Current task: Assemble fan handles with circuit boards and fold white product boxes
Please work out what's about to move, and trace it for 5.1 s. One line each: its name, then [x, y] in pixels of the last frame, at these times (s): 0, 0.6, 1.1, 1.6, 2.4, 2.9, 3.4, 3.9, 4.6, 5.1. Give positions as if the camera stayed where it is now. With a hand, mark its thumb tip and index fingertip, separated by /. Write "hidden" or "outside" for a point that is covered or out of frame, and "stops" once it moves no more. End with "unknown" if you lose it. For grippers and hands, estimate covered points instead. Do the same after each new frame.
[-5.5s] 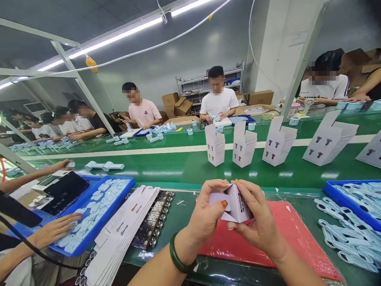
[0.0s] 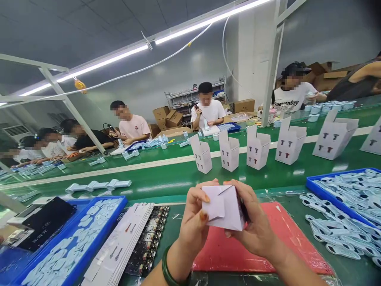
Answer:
white product box: [223, 207] [224, 213] [210, 198] [197, 193] [195, 158] stops
white product box: hidden hidden hidden [122, 238] [122, 238] [128, 234] [158, 233] [193, 213] [204, 203] [213, 205]
left hand: [211, 214]/[208, 201] [208, 207]/[207, 186] [182, 200]/[190, 175] [172, 191]/[161, 186] [131, 245]/[125, 235] [129, 252]/[140, 233] [157, 214]/[159, 199] [189, 232]/[186, 195] [212, 227]/[196, 188] [218, 224]/[212, 201]
right hand: [224, 224]/[234, 183] [220, 229]/[223, 191] [225, 222]/[221, 178] [195, 203]/[193, 197] [190, 177]/[201, 168] [162, 213]/[161, 210] [180, 239]/[180, 229] [203, 202]/[202, 199] [224, 204]/[219, 189] [222, 200]/[218, 198]

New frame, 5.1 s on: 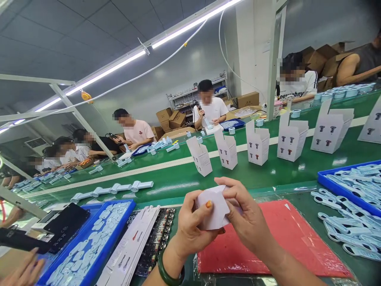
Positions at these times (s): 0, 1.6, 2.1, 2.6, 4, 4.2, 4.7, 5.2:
white product box: [213, 208] [199, 203] [182, 160] [197, 154] stops
white product box: hidden [123, 250] [123, 250] [123, 250] [205, 217] [206, 191] [222, 199] [226, 212]
left hand: [221, 226]/[210, 204] [191, 208]/[175, 187] [169, 216]/[165, 205] [141, 247]/[138, 235] [198, 219]/[198, 201] [204, 208]/[196, 187] [229, 215]/[208, 189] [231, 221]/[218, 201]
right hand: [222, 202]/[218, 200] [211, 214]/[211, 193] [179, 173]/[189, 164] [192, 176]/[200, 167] [211, 199]/[210, 202] [228, 190]/[222, 179] [236, 201]/[237, 175] [229, 201]/[226, 197]

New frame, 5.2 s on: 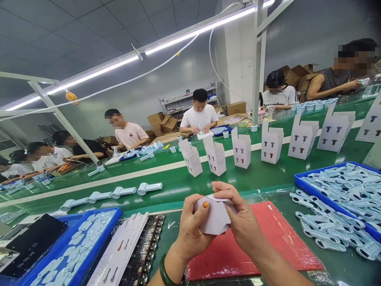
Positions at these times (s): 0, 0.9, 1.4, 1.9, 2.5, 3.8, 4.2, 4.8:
white product box: [213, 214] [210, 214] [210, 217] [209, 215] [206, 205] [189, 160] [195, 157] [195, 157]
white product box: hidden hidden hidden hidden [119, 260] [119, 260] [119, 262] [151, 220]
left hand: [219, 224]/[206, 204] [209, 233]/[208, 209] [212, 216]/[208, 203] [214, 215]/[211, 199] [186, 218]/[191, 183] [125, 260]/[120, 247] [115, 271]/[120, 242] [156, 255]/[166, 238]
right hand: [216, 204]/[214, 200] [232, 238]/[218, 186] [215, 238]/[213, 193] [214, 233]/[213, 194] [220, 219]/[213, 179] [188, 174]/[197, 166] [172, 205]/[174, 200] [178, 219]/[181, 202]

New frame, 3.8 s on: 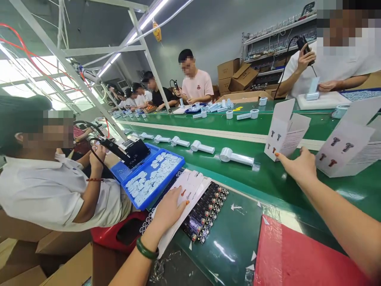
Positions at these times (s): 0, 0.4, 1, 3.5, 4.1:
white product box: [286, 133] [305, 131] stops
white product box: [183, 197] [182, 200] [234, 202] outside outside
left hand: [186, 201]/[181, 187] [178, 204]/[183, 184] [234, 246]/[257, 244] outside/[373, 224] outside
right hand: [276, 153]/[295, 147] [250, 187]/[249, 179] [292, 237]/[280, 199] unknown

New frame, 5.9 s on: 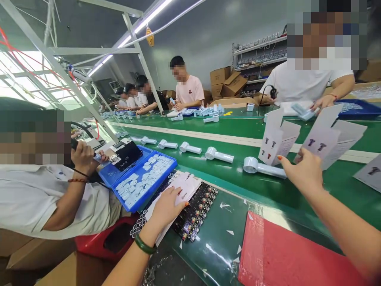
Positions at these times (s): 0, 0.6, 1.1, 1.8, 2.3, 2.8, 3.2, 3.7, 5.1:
white product box: [278, 139] [297, 133] stops
light blue fan handle: [262, 168] [262, 168] [262, 168] [288, 173] [305, 176] outside outside outside [305, 165]
light blue handle cover with black oval: hidden hidden hidden hidden hidden outside outside outside [300, 172]
left hand: [186, 202]/[180, 188] [179, 206]/[177, 188] [181, 210]/[181, 193] unknown
right hand: [278, 155]/[287, 146] [202, 182]/[204, 177] [200, 183]/[200, 177] unknown

